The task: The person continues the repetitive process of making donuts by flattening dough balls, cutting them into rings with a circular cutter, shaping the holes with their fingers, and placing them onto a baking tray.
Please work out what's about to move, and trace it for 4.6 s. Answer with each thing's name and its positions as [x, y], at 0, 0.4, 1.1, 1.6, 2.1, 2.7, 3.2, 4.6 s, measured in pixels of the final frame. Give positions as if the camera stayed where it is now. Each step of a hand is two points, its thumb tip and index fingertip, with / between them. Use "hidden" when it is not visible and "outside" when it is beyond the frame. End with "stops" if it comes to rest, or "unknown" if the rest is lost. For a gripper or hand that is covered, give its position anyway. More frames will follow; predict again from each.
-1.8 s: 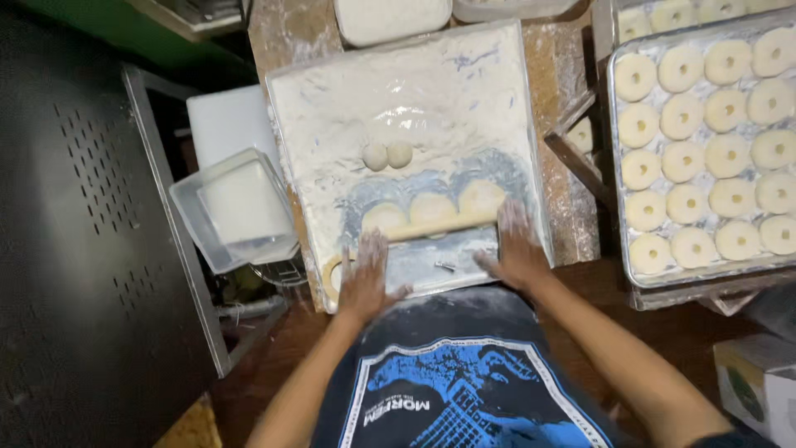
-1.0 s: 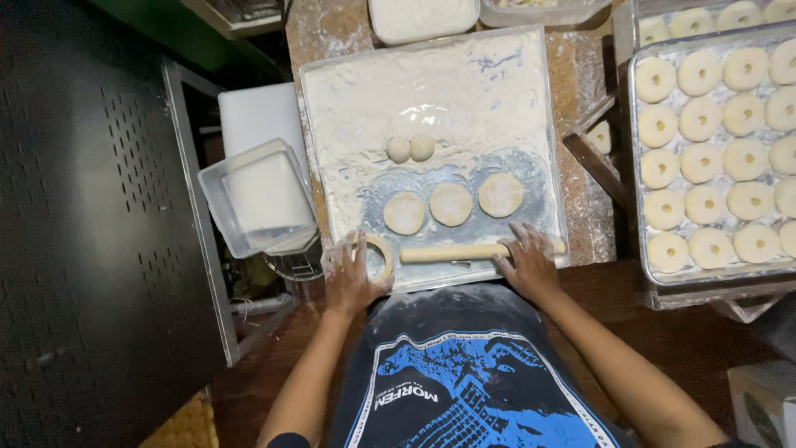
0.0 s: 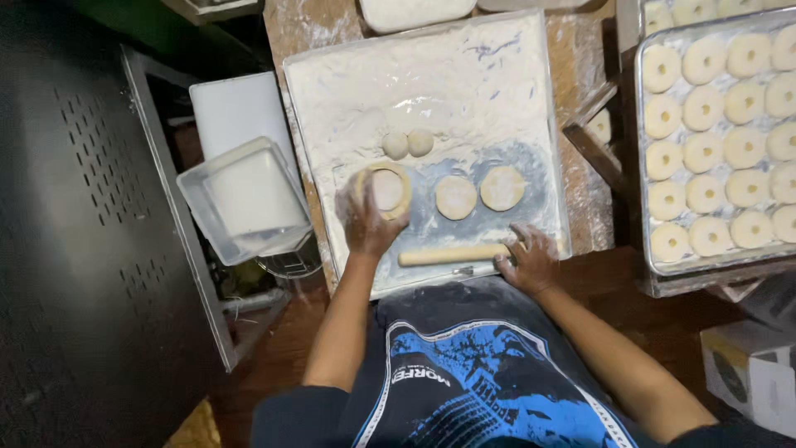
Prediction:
wooden ring cutter: [383, 190] [397, 199] [390, 203] [391, 209] [393, 202] [375, 205] [378, 202] [398, 205]
flat dough round: [386, 190] [399, 198] [389, 203] [390, 210] [394, 202] [374, 202] [374, 201] [394, 208]
left hand: [414, 233]/[377, 190] [419, 225]/[378, 190] [416, 222]/[371, 193] [417, 226]/[372, 199] [419, 223]/[372, 192] [412, 216]/[363, 192] [414, 220]/[365, 197] [422, 222]/[378, 197]

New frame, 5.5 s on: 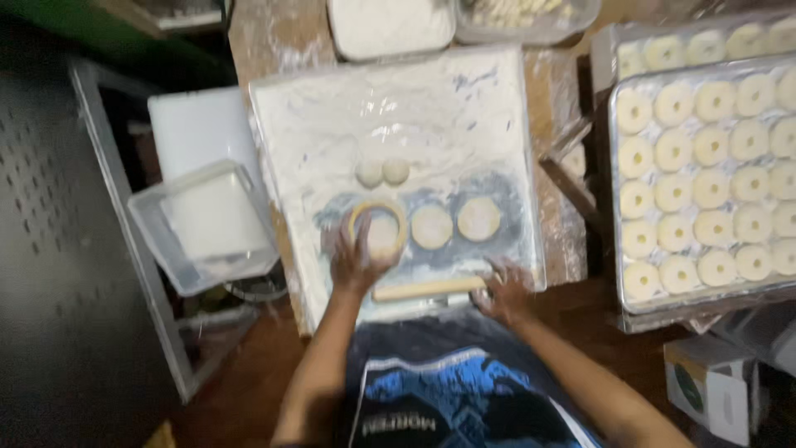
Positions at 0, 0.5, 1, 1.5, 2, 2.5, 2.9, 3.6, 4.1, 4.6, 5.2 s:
wooden ring cutter: [377, 230] [360, 219] [357, 273] [366, 235] [435, 254] [438, 239] [439, 248] [430, 220] [436, 267] [418, 256] [427, 238]
flat dough round: [381, 231] [366, 213] [350, 271] [362, 239] [368, 243] stops
flat dough round: [430, 227] [430, 227] [430, 227] [430, 227] [464, 256] [467, 239] [468, 247] [458, 221] [470, 266] [462, 245] [514, 217]
left hand: [404, 256]/[360, 227] [394, 252]/[352, 228] [388, 267]/[345, 245] [399, 257]/[351, 241] [438, 277]/[432, 232] [454, 278]/[444, 232] [449, 281]/[442, 239] [451, 274]/[444, 229] [452, 276]/[440, 230] [443, 280]/[434, 234] [449, 272]/[413, 236]
right hand: [478, 305]/[483, 289] [479, 309]/[487, 297] [477, 315]/[485, 301] [474, 308]/[482, 294] [470, 309]/[479, 295] [469, 312]/[479, 296] [465, 318]/[478, 301] [472, 329]/[479, 294] [464, 323]/[474, 290] [463, 339]/[470, 302] [462, 325]/[475, 302]

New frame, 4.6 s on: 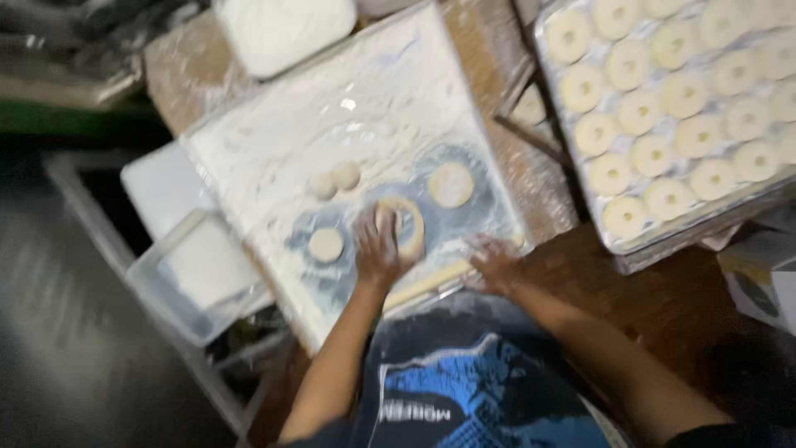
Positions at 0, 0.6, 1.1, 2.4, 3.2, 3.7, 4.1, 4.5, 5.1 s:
wooden ring cutter: [397, 229] [395, 211] [464, 206] [494, 149] [487, 161] [454, 193] [454, 189] [407, 195] [325, 292]
flat dough round: [392, 225] [389, 214] [375, 230] stops
flat dough round: [450, 184] [450, 184] [468, 203] [501, 149] [491, 164] [450, 189] [456, 186] [456, 171] [456, 171]
left hand: [429, 246]/[406, 204] [426, 239]/[377, 214] [475, 217]/[462, 169] [486, 209]/[480, 169] [481, 221]/[482, 176] [488, 221]/[473, 176] [483, 225]/[469, 177] [440, 220]/[388, 184] [357, 306]/[320, 274]
right hand: [472, 294]/[469, 258] [465, 282]/[473, 257] [470, 277]/[470, 259] [461, 287]/[459, 250] [462, 275]/[469, 253] [458, 285]/[468, 258] [461, 282]/[471, 260] [464, 271]/[474, 255] [449, 284]/[445, 282]

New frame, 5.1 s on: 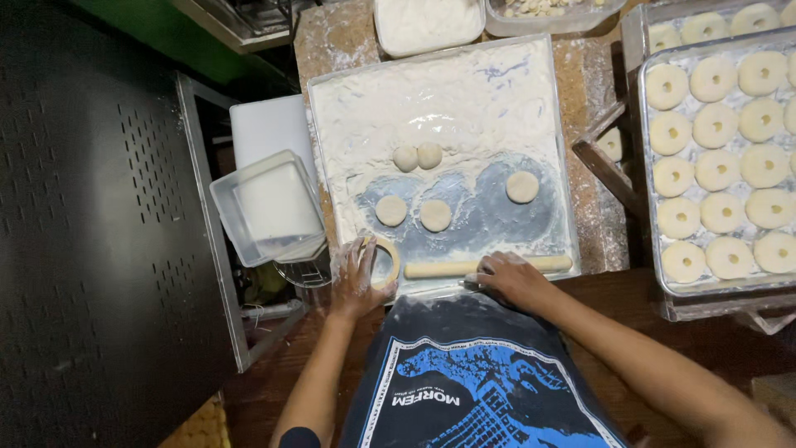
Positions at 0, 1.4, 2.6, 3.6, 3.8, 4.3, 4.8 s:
small metal hole cutter: hidden [481, 254] [387, 218] [431, 224] [431, 224] [436, 218] [510, 204]
left hand: [396, 286]/[375, 244] [379, 229]/[387, 227] [388, 222]/[394, 221] [428, 231]/[435, 229] [432, 232]/[439, 230] [442, 228]/[448, 227] [510, 206]/[517, 205]
right hand: [488, 291]/[484, 287] [471, 264]/[470, 255] [482, 269]/[483, 260] [486, 272]/[485, 261] [485, 272]/[485, 262] [486, 271]/[487, 264] [491, 271]/[495, 272]

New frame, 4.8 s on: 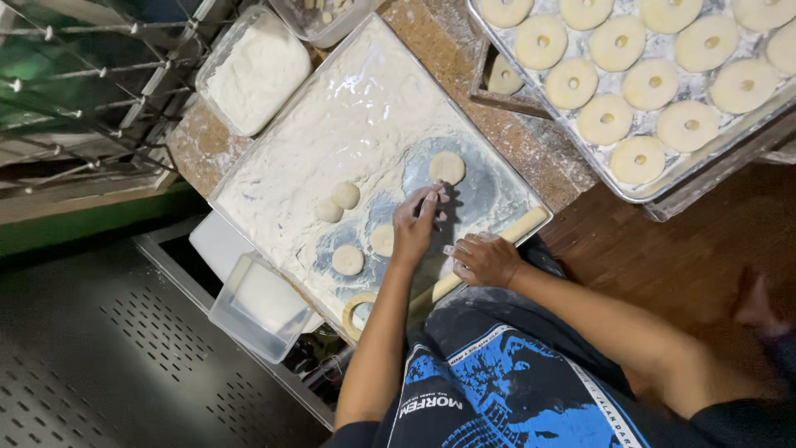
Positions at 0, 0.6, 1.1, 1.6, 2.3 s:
flat dough round: [446, 168] [446, 168] [446, 168] [449, 176] [469, 201]
small metal hole cutter: [440, 190] [452, 176] [448, 184] [429, 262] hidden
left hand: [434, 201]/[442, 193] [453, 182]/[462, 176] [446, 188]/[454, 183] [395, 253]/[389, 235] [386, 246]/[368, 238]
right hand: [458, 266]/[461, 264] [460, 264]/[459, 260] [477, 201]/[479, 188] [458, 192]/[450, 172] [476, 204]/[461, 189]

